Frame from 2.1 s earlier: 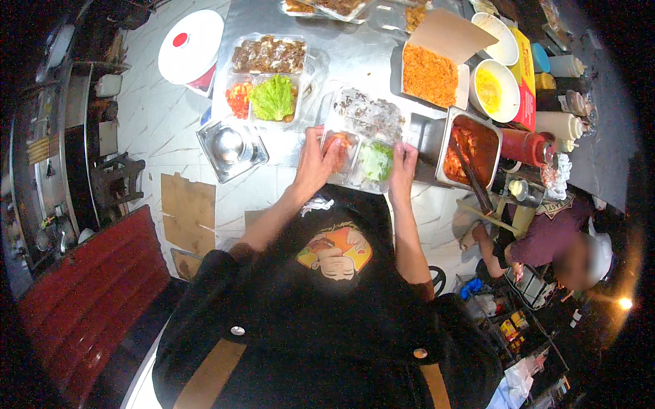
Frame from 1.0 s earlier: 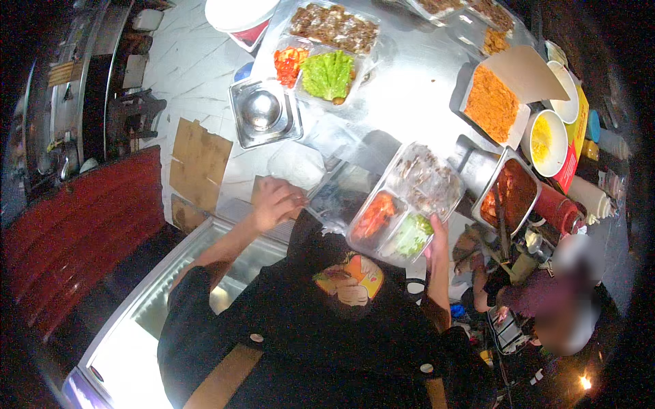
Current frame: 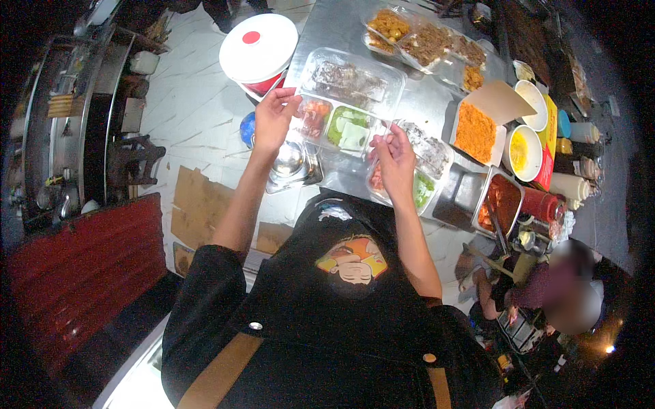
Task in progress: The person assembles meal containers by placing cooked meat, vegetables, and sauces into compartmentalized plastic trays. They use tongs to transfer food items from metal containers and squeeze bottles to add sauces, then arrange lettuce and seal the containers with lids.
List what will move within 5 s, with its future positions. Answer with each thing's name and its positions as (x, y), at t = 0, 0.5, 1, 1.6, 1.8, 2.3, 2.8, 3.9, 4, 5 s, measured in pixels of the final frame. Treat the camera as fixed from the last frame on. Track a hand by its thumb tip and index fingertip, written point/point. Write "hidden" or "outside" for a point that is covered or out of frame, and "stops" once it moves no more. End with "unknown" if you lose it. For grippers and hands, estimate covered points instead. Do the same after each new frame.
clear meal tray with meat, kimchi and lettuce leaf: (341, 104) (341, 104) (341, 104) (339, 103) (339, 105) (411, 171) (406, 170) (406, 170) (405, 172) (413, 168)
clear plastic tray lid: (345, 100) (339, 106) (342, 101) (339, 100) (340, 102) (413, 168) (409, 167) (409, 168) (409, 170) (414, 166)
left hand: (298, 99)/(294, 91) (301, 97)/(296, 91) (331, 95)/(330, 67) (329, 90)/(314, 57) (325, 98)/(312, 67) (396, 164)/(395, 125) (410, 160)/(424, 133) (394, 189)/(401, 140) (393, 191)/(400, 140) (386, 182)/(381, 145)
right hand: (377, 140)/(386, 125) (370, 128)/(383, 111) (372, 123)/(390, 89) (359, 104)/(398, 80) (354, 112)/(389, 98) (421, 186)/(448, 175) (412, 166)/(438, 143) (406, 172)/(447, 146) (406, 172)/(447, 147) (417, 191)/(450, 182)

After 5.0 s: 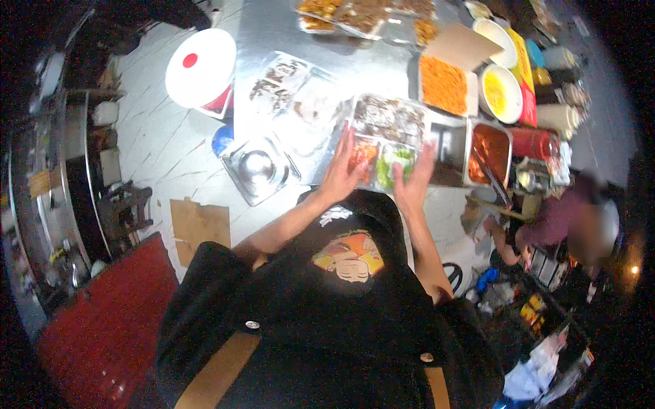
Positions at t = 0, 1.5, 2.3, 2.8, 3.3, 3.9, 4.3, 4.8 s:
clear meal tray with meat, kimchi and lettuce leaf: (387, 141) (387, 118) stops
clear plastic tray lid: (387, 139) (385, 110) (385, 110) hidden hidden hidden hidden hidden
clear plastic cover lid: (297, 100) (299, 106) (379, 91) (379, 108) stops
left hand: (363, 162)/(348, 127) (268, 123)/(260, 108) (257, 101)/(250, 87) (265, 94)/(261, 82) (302, 84)/(300, 67) (272, 160)/(268, 147) (278, 161)/(273, 149) (286, 143)/(293, 118)
right hand: (398, 162)/(430, 145) (307, 145)/(307, 153) (417, 152)/(425, 153) (444, 180)/(452, 166) (574, 130)/(581, 129) (568, 97)/(570, 94) (569, 101)/(573, 99) (577, 118)/(587, 119)

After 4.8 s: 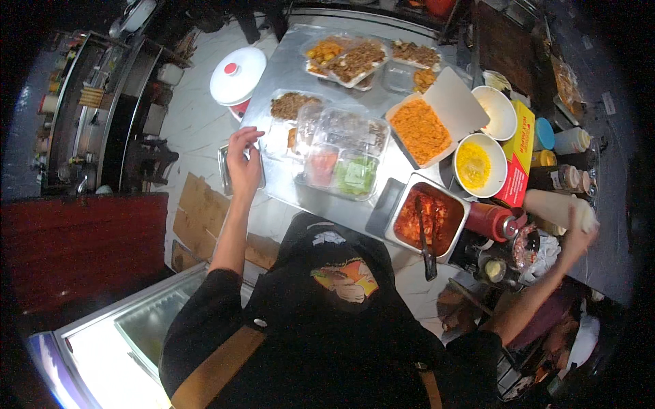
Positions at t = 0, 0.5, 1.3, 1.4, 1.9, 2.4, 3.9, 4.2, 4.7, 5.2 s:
large white sauce squeeze bottle: (559, 210) (489, 171) (284, 115) (285, 113) (294, 95) (312, 102) (314, 109) (576, 199) (556, 205) (550, 213)
left hand: (254, 148)/(263, 132) (276, 120)/(275, 116) (272, 124)/(273, 124) (272, 124)/(273, 124) (273, 124)/(274, 125) (273, 124)/(275, 125) (264, 122)/(266, 118) (254, 115)/(254, 110) (258, 116)/(254, 104) (372, 192)/(375, 184)

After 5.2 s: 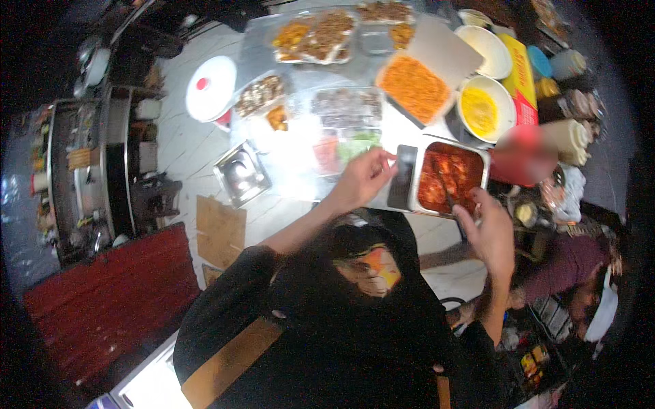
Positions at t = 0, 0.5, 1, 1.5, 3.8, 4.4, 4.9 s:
metal tongs with black handle: (451, 202) (475, 195) (462, 201) (459, 200) (469, 201) (451, 194) (441, 189)
square stainless steel pan lid: (242, 174) (242, 174) (242, 174) (250, 178) (318, 132) (321, 138) (336, 133)
left hand: (381, 167)/(381, 157) (242, 120)/(235, 114) (250, 136)/(251, 129) (228, 191)/(237, 189) (300, 122)/(309, 119) (307, 122)/(315, 118) (318, 117)/(326, 113)
right hand: (472, 203)/(485, 190) (477, 219)/(485, 208) (466, 220)/(469, 204) (470, 220)/(471, 210) (482, 219)/(489, 217) (463, 211)/(471, 208) (450, 206)/(461, 209)

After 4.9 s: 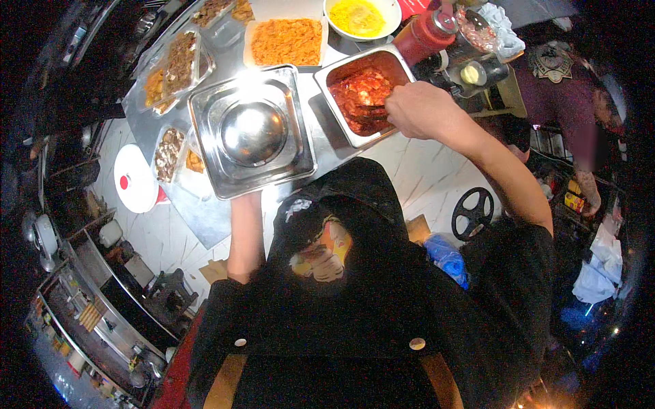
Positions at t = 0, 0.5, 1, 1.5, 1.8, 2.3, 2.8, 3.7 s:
metal tongs with black handle: (377, 110) (427, 99) (325, 113) (198, 181) (192, 189) (199, 188) (201, 186) (207, 200)
square stainless steel pan lid: (252, 132) (271, 113) (259, 131) (177, 213) (186, 205) (174, 220) (172, 221) (171, 216)
left hand: (226, 131)/(233, 122) (245, 134)/(251, 114) (228, 137)/(238, 110) (173, 216)/(183, 197) (182, 211)/(191, 195) (170, 221)/(181, 202) (168, 225)/(176, 205) (166, 227)/(174, 210)
right hand: (395, 118)/(408, 114) (455, 109)/(461, 109) (375, 126)/(376, 117) (208, 184)/(219, 172) (203, 195)/(210, 183) (210, 190)/(217, 183) (211, 190)/(218, 181) (229, 211)/(232, 198)

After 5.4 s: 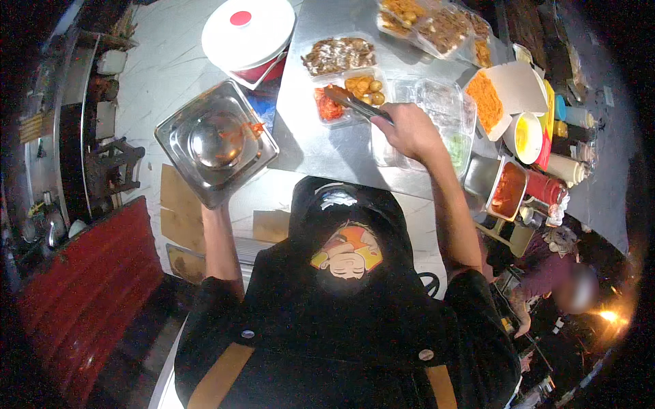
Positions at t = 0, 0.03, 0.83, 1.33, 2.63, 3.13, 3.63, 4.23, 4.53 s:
square stainless steel pan lid: (216, 142) (219, 141) (241, 126) (244, 127) (494, 182) (505, 182) (505, 182) hidden hidden
left hand: (199, 158)/(211, 139) (199, 159)/(211, 141) (215, 140)/(223, 127) (224, 132)/(230, 120) (490, 190)/(499, 182) (410, 129)/(420, 117) (381, 121)/(385, 108) (325, 362)/(327, 370) (312, 371)/(314, 380)
right hand: (374, 120)/(387, 122) (371, 119)/(385, 121) (363, 117)/(375, 121) (361, 121)/(374, 127) (539, 197)/(542, 186) (499, 220)/(512, 198) (454, 213)/(455, 197) (367, 288)/(351, 284) (345, 338)/(336, 339)

